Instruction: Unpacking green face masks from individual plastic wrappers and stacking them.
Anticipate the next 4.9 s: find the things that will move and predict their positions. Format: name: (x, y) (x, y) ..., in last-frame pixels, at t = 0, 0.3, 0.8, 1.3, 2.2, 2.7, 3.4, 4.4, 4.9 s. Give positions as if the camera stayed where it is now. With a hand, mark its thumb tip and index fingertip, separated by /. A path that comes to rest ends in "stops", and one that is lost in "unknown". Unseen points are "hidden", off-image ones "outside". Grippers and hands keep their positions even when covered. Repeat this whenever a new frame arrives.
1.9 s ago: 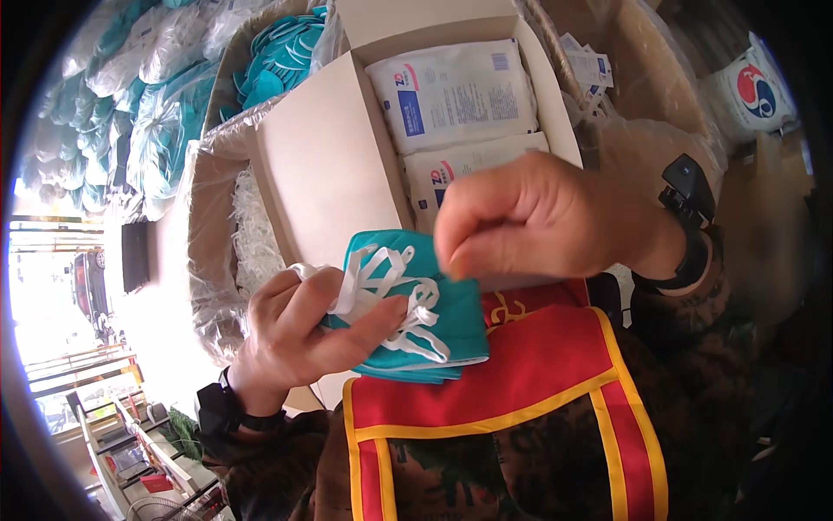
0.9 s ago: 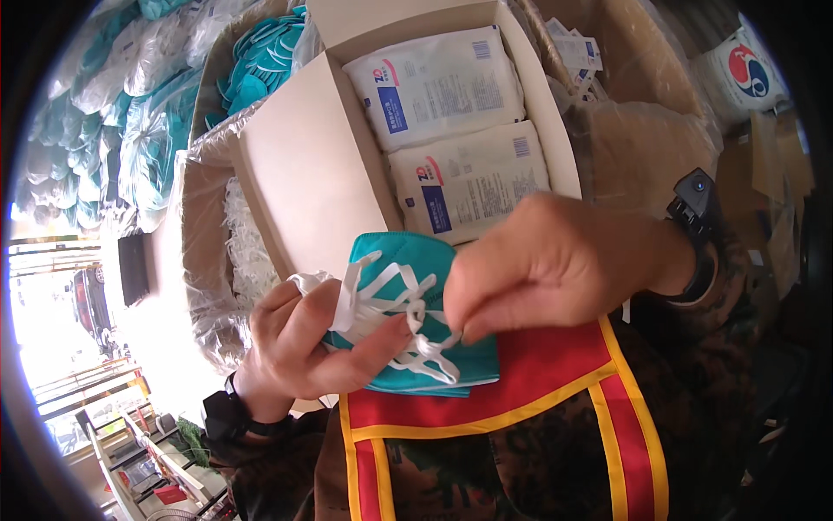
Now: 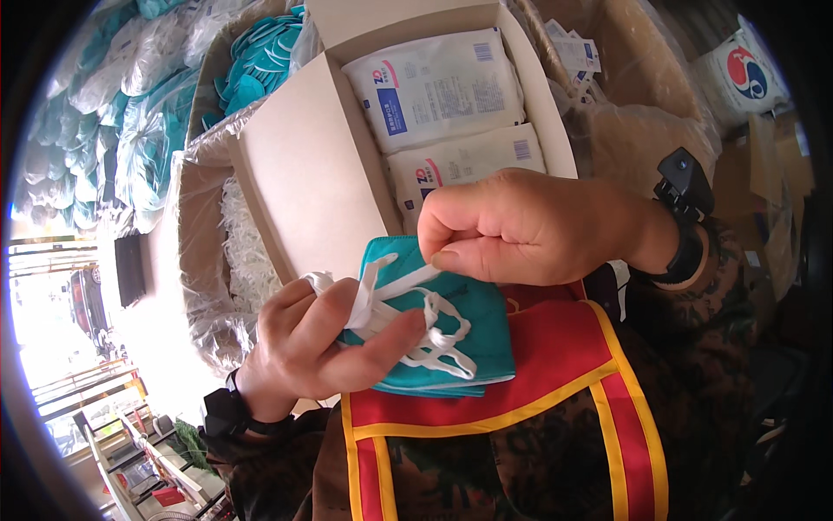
stack of green face masks: (440, 319) (418, 313) (358, 307) (366, 303) (349, 303) (174, 232) (119, 183) (118, 170) (295, 274)
bundle of white ear straps: (404, 323) (402, 306) (331, 293) (334, 295) (332, 300) (324, 301) (305, 305) (293, 284) (348, 324)
left hand: (388, 329)/(416, 317) (369, 324)/(375, 283) (325, 324)/(307, 283) (310, 309)/(313, 284) (320, 320)/(305, 278) (169, 261)/(151, 237) (161, 286)/(166, 198) (149, 237)/(162, 162) (206, 285)/(215, 214)
right hand: (447, 264)/(458, 262) (518, 308)/(542, 284) (632, 337)/(639, 325) (659, 186)/(652, 207) (566, 308)/(577, 300) (690, 221)/(684, 231) (365, 181)/(362, 231) (369, 303)/(383, 329) (465, 266)/(484, 277)

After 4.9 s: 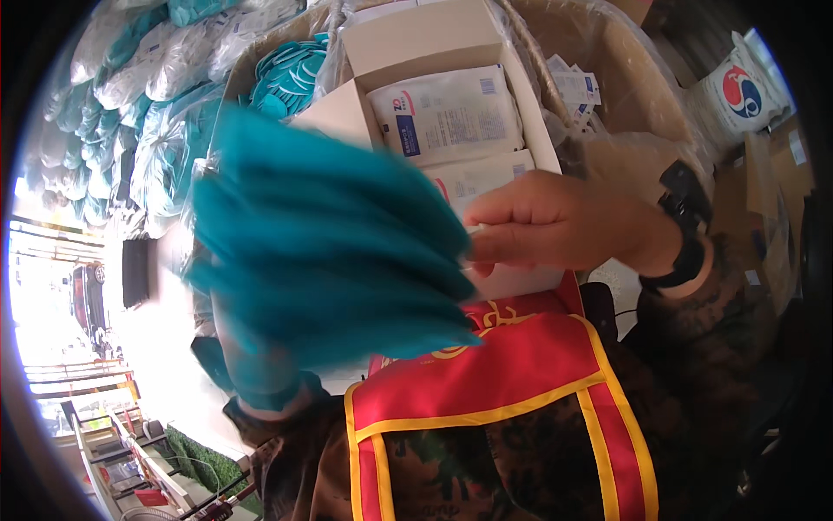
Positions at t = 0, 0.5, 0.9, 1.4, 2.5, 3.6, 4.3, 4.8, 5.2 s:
stack of green face masks: (332, 241) (425, 351) (265, 236) (209, 134) (212, 111) (242, 102) (449, 361) (399, 345) (320, 285)
bundle of white ear straps: (372, 289) (404, 326) (367, 294) (318, 250) (346, 230) (342, 225) (444, 268) (357, 315) (286, 237)
left hand: (254, 235)/(269, 182) (375, 348)/(374, 311) (244, 264)/(229, 228) (193, 182)/(227, 129) (195, 158)/(242, 117) (215, 147)/(255, 88) (402, 331)/(413, 258) (360, 335)/(350, 306) (292, 271)/(278, 247)
right hand: (476, 240)/(490, 261) (591, 335)/(605, 322) (615, 249)/(624, 272) (455, 174)/(451, 217) (420, 270)/(420, 295) (384, 288)/(385, 293) (498, 263)/(514, 271) (606, 328)/(623, 327) (663, 219)/(658, 234)

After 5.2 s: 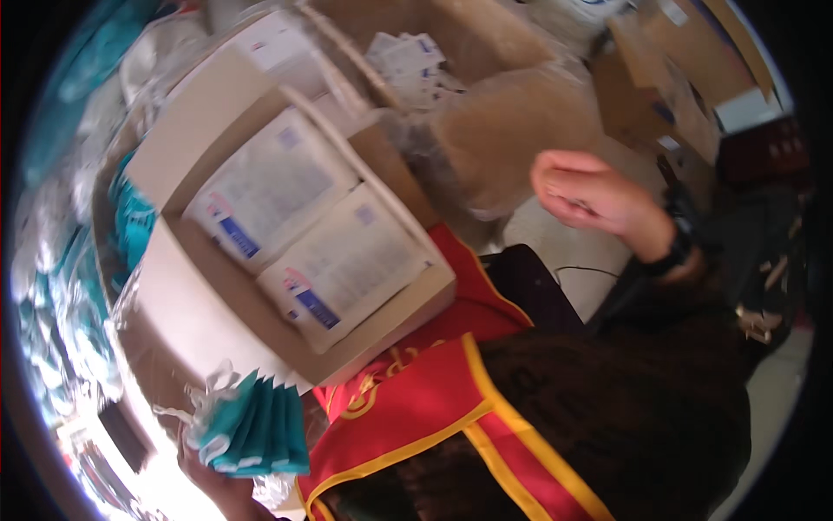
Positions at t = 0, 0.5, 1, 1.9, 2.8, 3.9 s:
stack of green face masks: (258, 427) (234, 389) (311, 360) (247, 283) (266, 301) (320, 445)
bundle of white ear straps: (204, 406) (192, 343) (270, 284) (306, 369) (307, 342) (398, 467)
left hand: (229, 433)/(206, 417) (236, 388)/(216, 373) (283, 374)/(256, 343) (256, 344)/(230, 315) (278, 349)/(240, 327) (324, 486)/(310, 489)
right hand: (548, 177)/(549, 194) (579, 201)/(576, 202) (450, 253)/(409, 191) (246, 256)/(226, 237) (361, 375)/(342, 360) (579, 486)/(567, 465)

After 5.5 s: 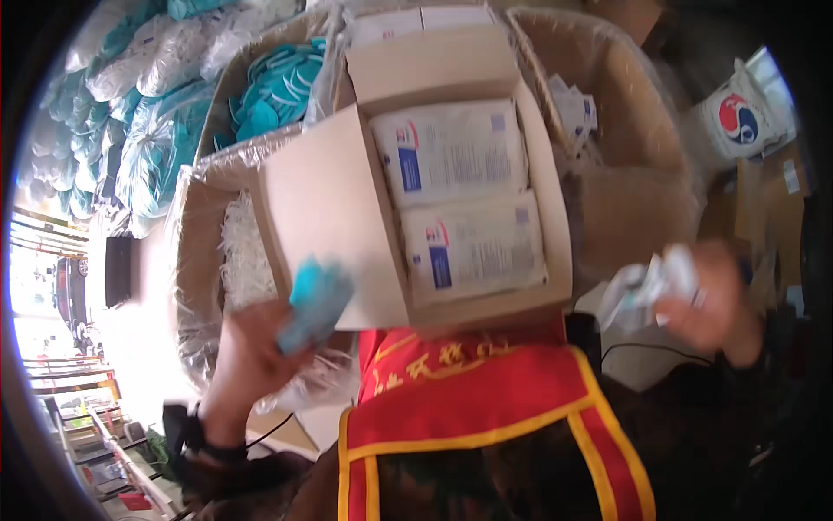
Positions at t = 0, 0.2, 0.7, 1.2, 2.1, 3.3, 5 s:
stack of green face masks: (315, 303) (380, 208) (456, 231) (416, 223) (466, 358) (421, 254) (238, 96)
bundle of white ear straps: (651, 287) (547, 244) (506, 166) (515, 248) (552, 307) (492, 258) (533, 211)
left hand: (328, 344)/(317, 345) (375, 241)/(345, 234) (437, 353)/(429, 239) (401, 268)/(424, 244) (426, 394)/(447, 371) (408, 286)/(415, 248) (259, 117)/(266, 117)
right hand: (641, 331)/(646, 316) (538, 242)/(520, 224) (487, 201)/(446, 164) (489, 176)/(458, 190) (531, 378)/(541, 367) (466, 307)/(433, 276) (524, 195)/(509, 200)

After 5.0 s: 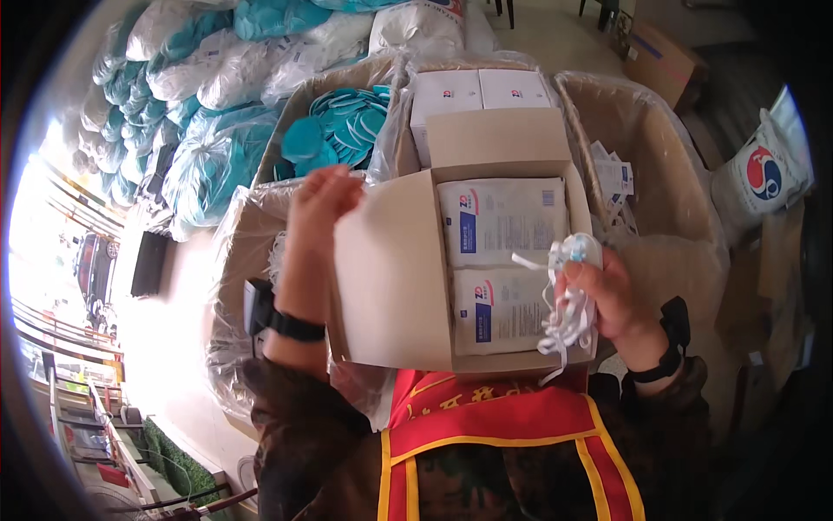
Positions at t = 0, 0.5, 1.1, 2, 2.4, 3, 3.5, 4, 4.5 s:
bundle of white ear straps: (573, 284) (478, 298) (169, 278) hidden hidden hidden hidden hidden hidden
white printed mask wrapper: (502, 221) (502, 221) (502, 221) (510, 266) (514, 301) (494, 319) (512, 301) (516, 343) (671, 270)
green face mask: hidden hidden hidden hidden hidden (477, 329) (399, 301) (328, 272) (271, 247)
left hand: (328, 166)/(333, 165) (472, 321)/(468, 257) (185, 283)/(157, 263) (492, 261)/(487, 237) (490, 263)/(486, 261) (437, 220)/(442, 238) (502, 317)/(506, 273) (511, 314)/(508, 280) (226, 295)/(215, 271)
right hand: (567, 271)/(553, 272) (475, 342)/(449, 315) (520, 285)/(505, 262) (530, 258)/(533, 247) (512, 265)/(518, 256) (516, 380)/(519, 378) (532, 295)/(537, 292) (519, 297)/(516, 296) (705, 251)/(707, 244)

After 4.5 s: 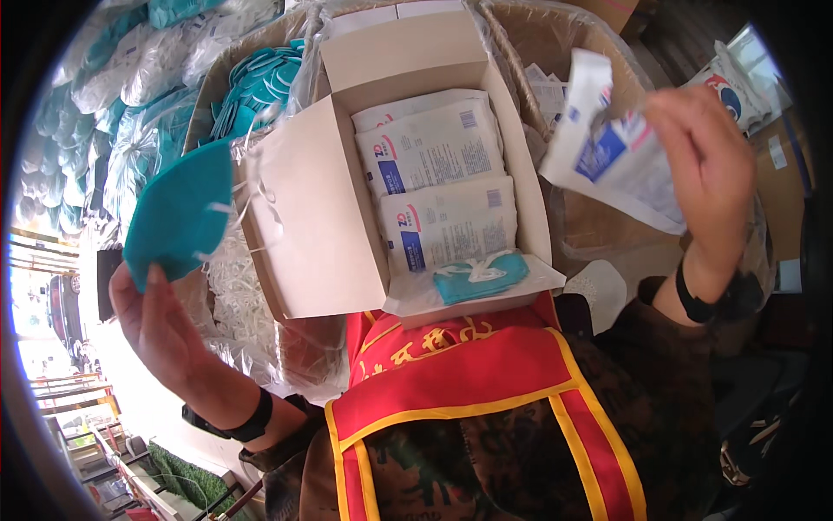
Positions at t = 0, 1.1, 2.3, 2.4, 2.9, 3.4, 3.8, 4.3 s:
white printed mask wrapper: (618, 156) (563, 224) (586, 211) (576, 210) (554, 276) (582, 265) (638, 141) hidden
white printed mask wrapper: (475, 283) (434, 223) (447, 279) (447, 292) (451, 250) (450, 277) (604, 79) hidden
green face mask: (182, 212) (402, 305) (361, 346) (361, 351) (383, 317) (384, 332) (276, 334) (264, 311)
green face mask: (479, 277) hidden hidden hidden (433, 224) (409, 251) (281, 222) (255, 291)
left hand: (149, 272)/(135, 251) (412, 219)/(405, 226) (389, 304)/(413, 264) (399, 307)/(421, 273) (382, 243)/(393, 215) (398, 267)/(387, 235) (221, 253)/(218, 242) (144, 268)/(187, 295)
right hand: (655, 126)/(655, 117) (450, 235)/(459, 224) (458, 262)/(467, 252) (452, 273)/(465, 262) (486, 236)/(497, 220) (482, 265)/(498, 251) (642, 81)/(641, 87) (537, 82)/(524, 74)

